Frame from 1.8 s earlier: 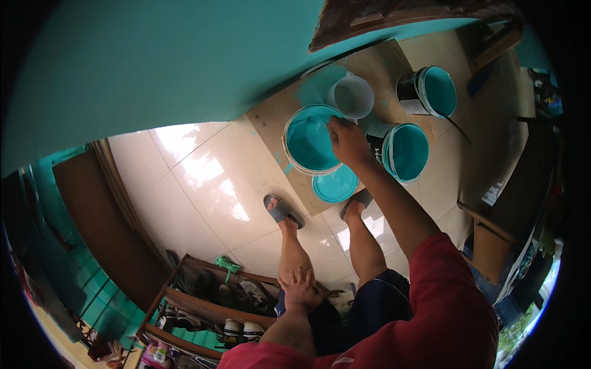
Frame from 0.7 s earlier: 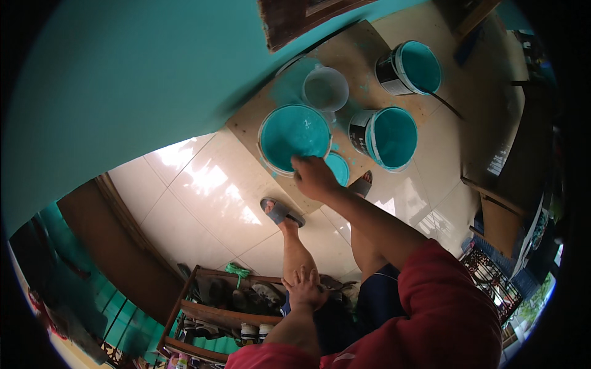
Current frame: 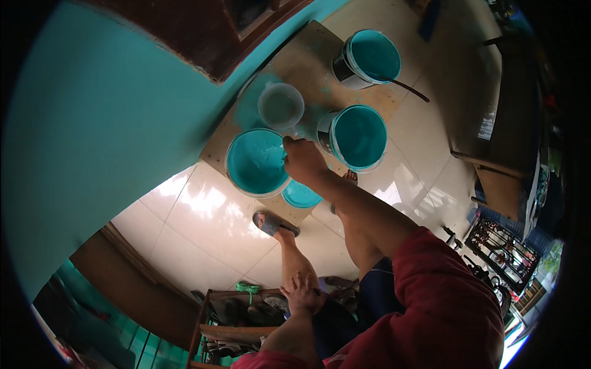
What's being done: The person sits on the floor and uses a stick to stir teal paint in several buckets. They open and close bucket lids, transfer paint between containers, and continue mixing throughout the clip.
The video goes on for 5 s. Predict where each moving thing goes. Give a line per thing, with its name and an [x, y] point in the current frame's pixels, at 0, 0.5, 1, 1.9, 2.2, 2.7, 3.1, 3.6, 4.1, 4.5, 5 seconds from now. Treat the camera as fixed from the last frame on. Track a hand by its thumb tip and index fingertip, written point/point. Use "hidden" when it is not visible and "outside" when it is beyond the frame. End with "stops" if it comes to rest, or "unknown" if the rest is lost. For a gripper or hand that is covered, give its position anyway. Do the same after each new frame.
paint-coated flat stirring stick: [280, 148] [287, 177] [287, 177] [287, 177] [287, 177] [287, 177] [284, 173] [250, 156] [274, 162] [247, 177] [252, 142]
left hand: [322, 292]/[307, 273] [311, 283]/[298, 258] unknown
right hand: [291, 157]/[289, 148] [340, 249]/[343, 234] [349, 261]/[360, 249] [328, 257]/[340, 241] [326, 255]/[340, 238] [333, 251]/[343, 238] [280, 186]/[287, 180] [253, 162]/[254, 159] [281, 162]/[283, 161] [255, 190]/[257, 188] [259, 152]/[261, 150]

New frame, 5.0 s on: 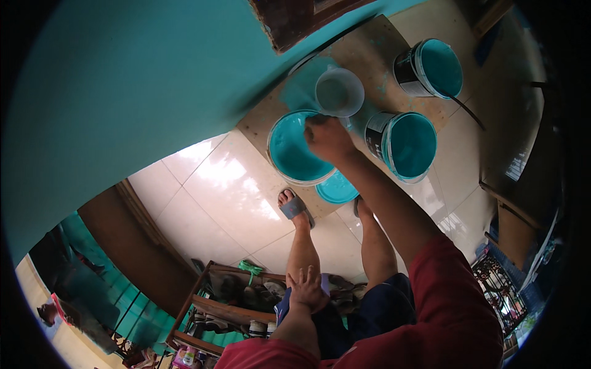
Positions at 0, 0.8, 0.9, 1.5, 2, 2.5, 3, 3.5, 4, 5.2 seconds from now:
paint-coated flat stirring stick: [306, 123] [307, 123] [292, 131] [315, 168] [300, 129] [311, 167] [325, 125] [289, 155] [333, 155] [347, 189]
right hand: [307, 135]/[309, 133] [309, 134]/[311, 133] [293, 148]/[295, 143] [325, 180]/[322, 175] [313, 137]/[310, 134] [311, 179]/[312, 179] [334, 131]/[334, 131] [301, 156]/[301, 157] [340, 171]/[335, 159] [345, 223]/[344, 209]

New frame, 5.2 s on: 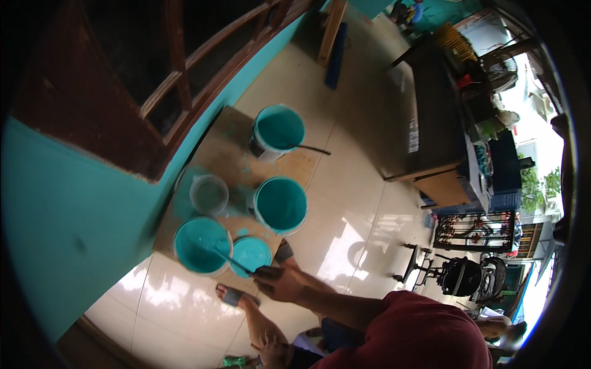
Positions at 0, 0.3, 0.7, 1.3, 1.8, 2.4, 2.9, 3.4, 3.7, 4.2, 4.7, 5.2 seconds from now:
paint-coated flat stirring stick: [235, 263] [234, 266] [230, 268] [306, 217] [274, 214] [276, 197] [295, 207] [286, 207] [285, 204] [300, 213] [304, 211] [297, 220]
left hand: [287, 345]/[274, 332] [292, 347]/[276, 335] [292, 348]/[277, 336] [288, 346]/[275, 333] [294, 346]/[281, 333] [295, 345]/[283, 333] [294, 345]/[281, 332] [293, 345]/[280, 333] [295, 345]/[283, 333] [296, 345]/[284, 334] [297, 344]/[285, 333] [301, 342]/[284, 332]
right hand: [257, 286]/[248, 277] [257, 284]/[250, 274] [259, 283]/[254, 274] [330, 230]/[326, 226] [281, 227]/[278, 220] [279, 207]/[277, 202] [301, 209]/[302, 209] [293, 196]/[293, 192] [292, 191]/[290, 184] [309, 204]/[307, 200] [316, 209]/[314, 203] [313, 217]/[311, 214]

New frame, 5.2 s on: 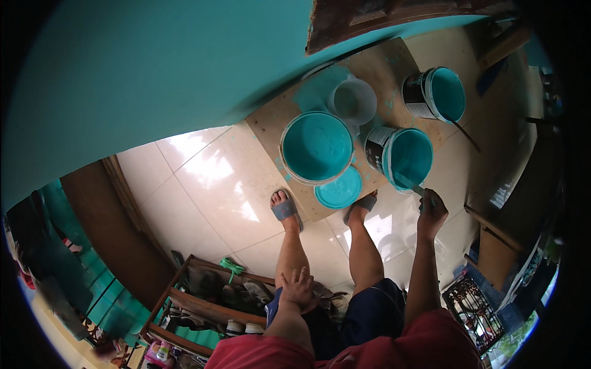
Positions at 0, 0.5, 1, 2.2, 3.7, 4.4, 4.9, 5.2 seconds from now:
paint-coated flat stirring stick: [412, 185] [421, 170] [431, 176] [321, 134] [335, 129] [339, 131] [339, 157] [301, 157]
right hand: [428, 193]/[426, 190] [450, 195]/[446, 190] [456, 197]/[449, 194] [318, 145]/[318, 140] [333, 135]/[330, 129] [344, 134]/[341, 131] [342, 178]/[340, 171] [305, 163]/[304, 161]

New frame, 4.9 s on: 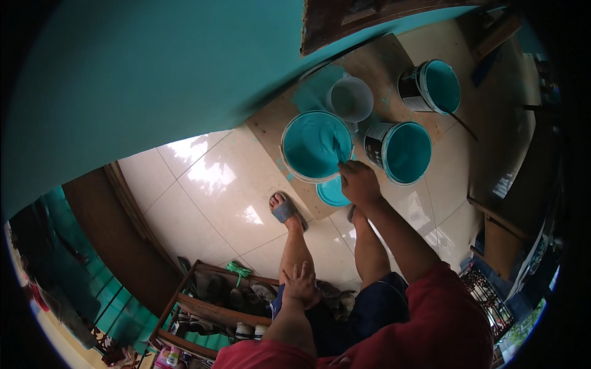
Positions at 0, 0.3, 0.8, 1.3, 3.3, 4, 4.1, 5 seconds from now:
paint-coated flat stirring stick: [339, 154] [301, 157] [343, 153] [318, 129] [417, 186] [412, 163] stops
right hand: [343, 175]/[340, 168] [305, 161]/[304, 160] [346, 167]/[342, 162] [321, 133]/[321, 129] [440, 220]/[443, 212] [373, 222]/[375, 215] [349, 214]/[348, 209] [329, 188]/[328, 170]

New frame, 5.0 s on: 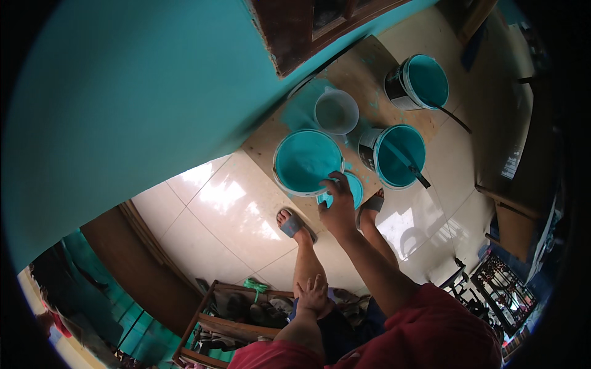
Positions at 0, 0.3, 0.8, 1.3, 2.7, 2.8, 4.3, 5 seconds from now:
teal paint bucket with white handle: [307, 162] [309, 162] [310, 156] [327, 179] [372, 215] [372, 215] [366, 212] [369, 210]
left hand: [328, 298]/[325, 284] [327, 296]/[319, 281] [311, 272]/[299, 258] [274, 270]/[271, 272] [327, 246]/[327, 240] [328, 249]/[328, 242] [320, 246]/[323, 243] [312, 223]/[320, 225]
right hand: [325, 202]/[322, 185] [314, 202]/[314, 197] [303, 196]/[306, 186] [311, 205]/[317, 188] [387, 250]/[393, 239] [385, 247]/[391, 236] [390, 227]/[393, 214] [383, 251]/[392, 240]

